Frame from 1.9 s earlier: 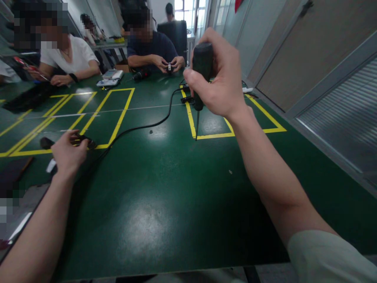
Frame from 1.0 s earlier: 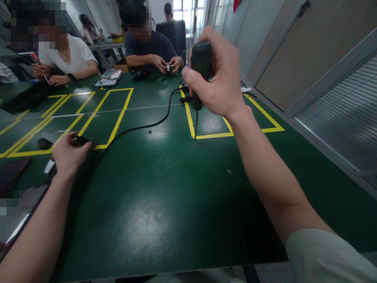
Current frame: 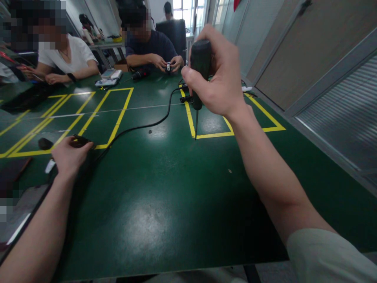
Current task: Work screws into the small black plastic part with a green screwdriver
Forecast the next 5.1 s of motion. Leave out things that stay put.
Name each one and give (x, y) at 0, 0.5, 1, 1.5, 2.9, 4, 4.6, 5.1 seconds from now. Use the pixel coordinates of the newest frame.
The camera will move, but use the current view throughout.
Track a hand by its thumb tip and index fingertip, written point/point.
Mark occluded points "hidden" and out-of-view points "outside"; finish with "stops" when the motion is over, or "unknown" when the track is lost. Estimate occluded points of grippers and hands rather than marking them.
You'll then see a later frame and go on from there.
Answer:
green screwdriver: (200, 78) (200, 77) (200, 78) (175, 99) (164, 113) (179, 93) (177, 89) (182, 88)
small black plastic part: (87, 139) (93, 137) (170, 160) (171, 160) (171, 159) (159, 146) (160, 143) (163, 143)
right hand: (174, 70)/(199, 70) (176, 71)/(200, 70) (173, 60)/(202, 68) (157, 100)/(177, 87) (161, 106)/(135, 89) (173, 66)/(179, 80) (164, 72)/(165, 59) (169, 73)/(171, 67)

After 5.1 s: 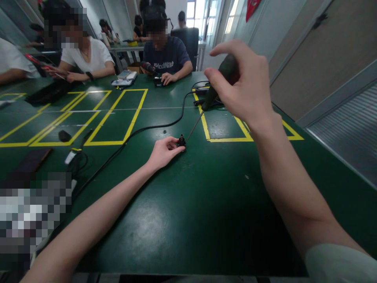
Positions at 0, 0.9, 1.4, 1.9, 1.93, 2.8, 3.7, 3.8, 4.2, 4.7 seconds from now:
green screwdriver: (216, 88) (213, 91) (215, 92) (214, 93) (214, 93) (222, 84) (225, 84) (224, 84) (212, 92) (207, 94)
right hand: (206, 73)/(208, 67) (205, 83)/(211, 75) (211, 70)/(217, 77) (203, 80)/(220, 81) (203, 80)/(218, 80) (210, 63)/(214, 81) (215, 69)/(218, 82) (214, 69)/(217, 83) (199, 77)/(206, 91) (191, 80)/(201, 91)

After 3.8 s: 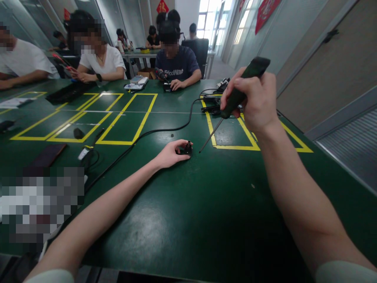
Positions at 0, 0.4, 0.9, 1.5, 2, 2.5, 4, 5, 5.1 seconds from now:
green screwdriver: (237, 96) (225, 103) (221, 104) (216, 104) (221, 103) (224, 103) (224, 105) stops
left hand: (190, 158)/(193, 147) (193, 159)/(189, 151) (193, 159)/(189, 150) (192, 158)/(189, 150) (192, 156)/(188, 150) stops
right hand: (229, 83)/(230, 94) (215, 89)/(219, 101) (207, 92)/(214, 101) (204, 93)/(213, 95) (211, 85)/(219, 85) (221, 80)/(227, 93) (219, 85)/(234, 99) (216, 96)/(223, 93) (215, 94)/(223, 96)

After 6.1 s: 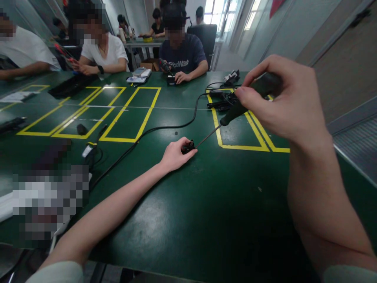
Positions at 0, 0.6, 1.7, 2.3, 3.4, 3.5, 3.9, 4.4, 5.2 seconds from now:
green screwdriver: (238, 108) (249, 106) (256, 106) (249, 110) (247, 107) stops
left hand: (196, 151)/(191, 149) (195, 151)/(191, 150) (192, 158)/(189, 148) (194, 157)/(195, 148) stops
right hand: (233, 94)/(242, 94) (244, 76)/(260, 91) (260, 89)/(268, 91) (254, 90)/(261, 92) (248, 88)/(255, 93) (247, 88)/(254, 93) (246, 89)/(252, 94) (244, 88)/(251, 94) (247, 93)/(256, 90)

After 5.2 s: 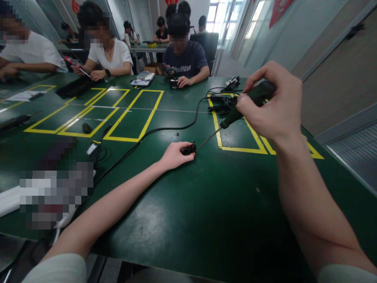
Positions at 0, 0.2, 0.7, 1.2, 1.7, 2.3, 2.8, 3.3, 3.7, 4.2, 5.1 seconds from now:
green screwdriver: (237, 112) (238, 112) (234, 111) (229, 110) (228, 111) (229, 109) (233, 110) (232, 111) (232, 108) (231, 109) (234, 111)
right hand: (239, 99)/(246, 97) (241, 101)/(248, 95) (230, 98)/(246, 93) (225, 97)/(230, 95) (232, 97)/(225, 91) (238, 94)/(223, 88) (227, 94)/(229, 90) (229, 100)/(232, 100) (236, 94)/(228, 92) (235, 96)/(224, 87) (223, 101)/(232, 98)

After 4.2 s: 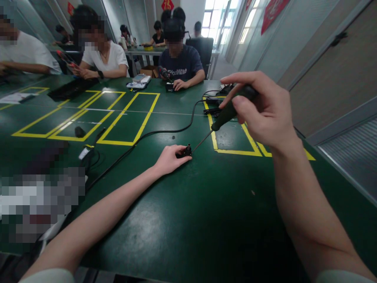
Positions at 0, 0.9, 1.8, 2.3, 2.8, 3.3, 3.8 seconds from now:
green screwdriver: (227, 113) (230, 116) (226, 110) (225, 111) (228, 113) (225, 111) (251, 104)
right hand: (230, 101)/(219, 90) (218, 105)/(228, 102) (226, 107)/(218, 74) (230, 101)/(221, 77) (223, 102)/(220, 90) (217, 106)/(224, 78) (246, 87)/(253, 77)

